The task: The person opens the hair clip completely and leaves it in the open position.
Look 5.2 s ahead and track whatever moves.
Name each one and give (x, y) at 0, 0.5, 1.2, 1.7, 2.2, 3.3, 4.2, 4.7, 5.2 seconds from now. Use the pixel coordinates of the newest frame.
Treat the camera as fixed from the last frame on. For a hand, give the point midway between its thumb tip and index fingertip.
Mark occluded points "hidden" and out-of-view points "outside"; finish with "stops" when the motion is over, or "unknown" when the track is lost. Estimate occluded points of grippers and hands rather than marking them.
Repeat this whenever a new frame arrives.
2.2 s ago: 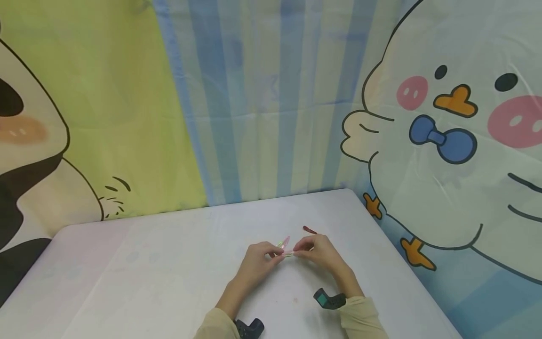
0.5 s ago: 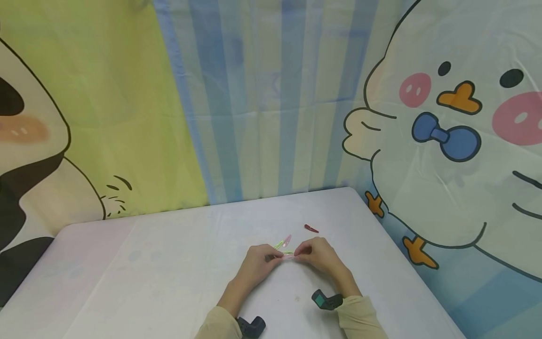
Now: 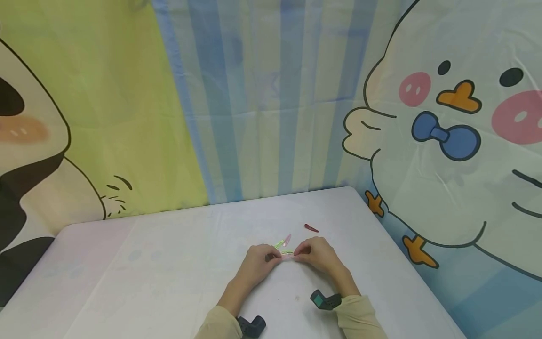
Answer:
left hand: (279, 259) (278, 261) (278, 261) (278, 262) (278, 261) (290, 234) (302, 218) (305, 219) (305, 222)
right hand: (293, 258) (293, 258) (292, 258) (293, 259) (293, 259) (308, 234) (317, 227) stops

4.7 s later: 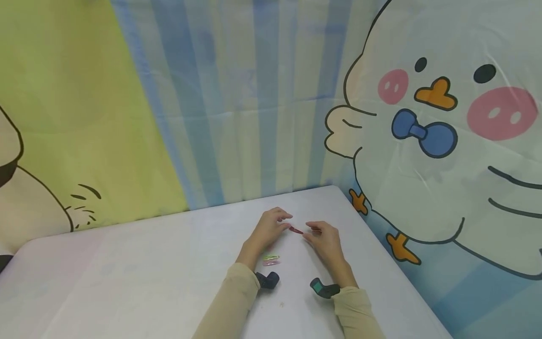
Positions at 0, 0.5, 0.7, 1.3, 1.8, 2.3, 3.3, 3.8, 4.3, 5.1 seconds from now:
dark red hair clip: (296, 231) (296, 230) (296, 230) (297, 229) (296, 231) (296, 230) (294, 224) (290, 225) (286, 225) (277, 243)
left hand: (289, 222) (290, 225) (290, 226) (291, 228) (290, 229) (290, 229) (287, 224) (284, 225) (280, 226) (271, 244)
right hand: (304, 231) (303, 233) (302, 233) (301, 234) (302, 235) (301, 235) (299, 228) (294, 227) (290, 226) (282, 243)

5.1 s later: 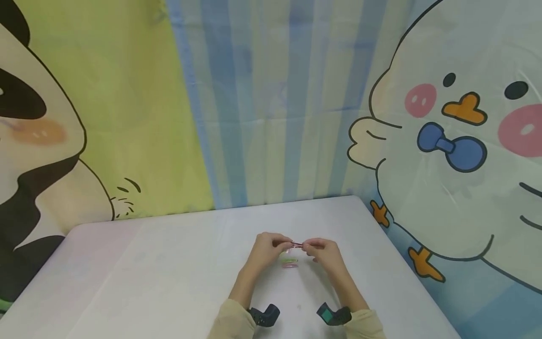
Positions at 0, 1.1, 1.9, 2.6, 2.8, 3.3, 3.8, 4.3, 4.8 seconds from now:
left hand: (290, 245) (284, 256) (286, 255) (291, 250) (289, 251) (287, 253) (286, 250) (286, 250) (285, 256)

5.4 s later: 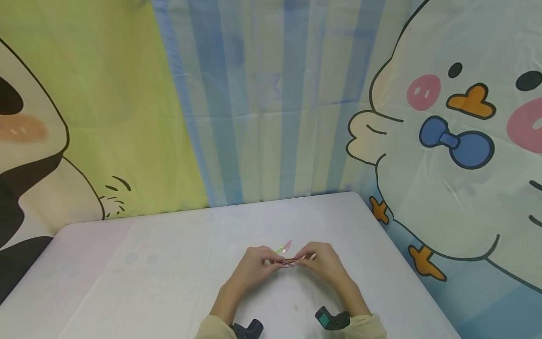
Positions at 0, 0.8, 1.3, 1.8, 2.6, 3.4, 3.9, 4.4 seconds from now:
left hand: (282, 265) (281, 272) (280, 273) (280, 272) (280, 272) (247, 248) (252, 255) (253, 257)
right hand: (294, 263) (293, 272) (293, 273) (293, 272) (293, 271) (297, 260) (293, 258) (285, 254)

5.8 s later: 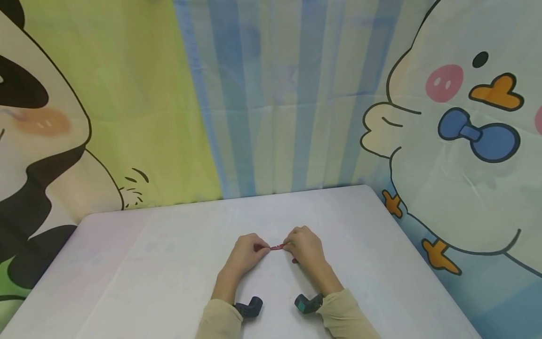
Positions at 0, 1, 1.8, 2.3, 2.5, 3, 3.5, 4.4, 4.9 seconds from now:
left hand: (267, 250) (270, 255) (269, 243) (276, 243) (275, 244) (269, 244) (266, 246) (269, 246) (277, 240)
right hand: (283, 247) (279, 245) (280, 247) (276, 256) (276, 256) (279, 254) (277, 253) (279, 245) (289, 238)

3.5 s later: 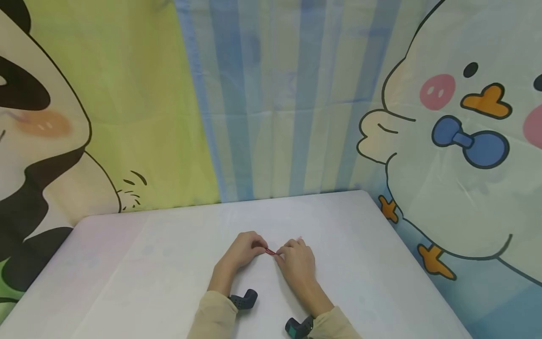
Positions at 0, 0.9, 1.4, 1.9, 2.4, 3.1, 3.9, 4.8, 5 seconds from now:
dark red hair clip: (270, 251) (273, 247) (281, 242) (293, 242) (294, 247) (296, 247) (295, 244) stops
left hand: (263, 250) (267, 249) (275, 244) (285, 243) stops
right hand: (274, 256) (276, 248) (286, 242) (296, 242) (298, 247) (300, 248) (298, 242) stops

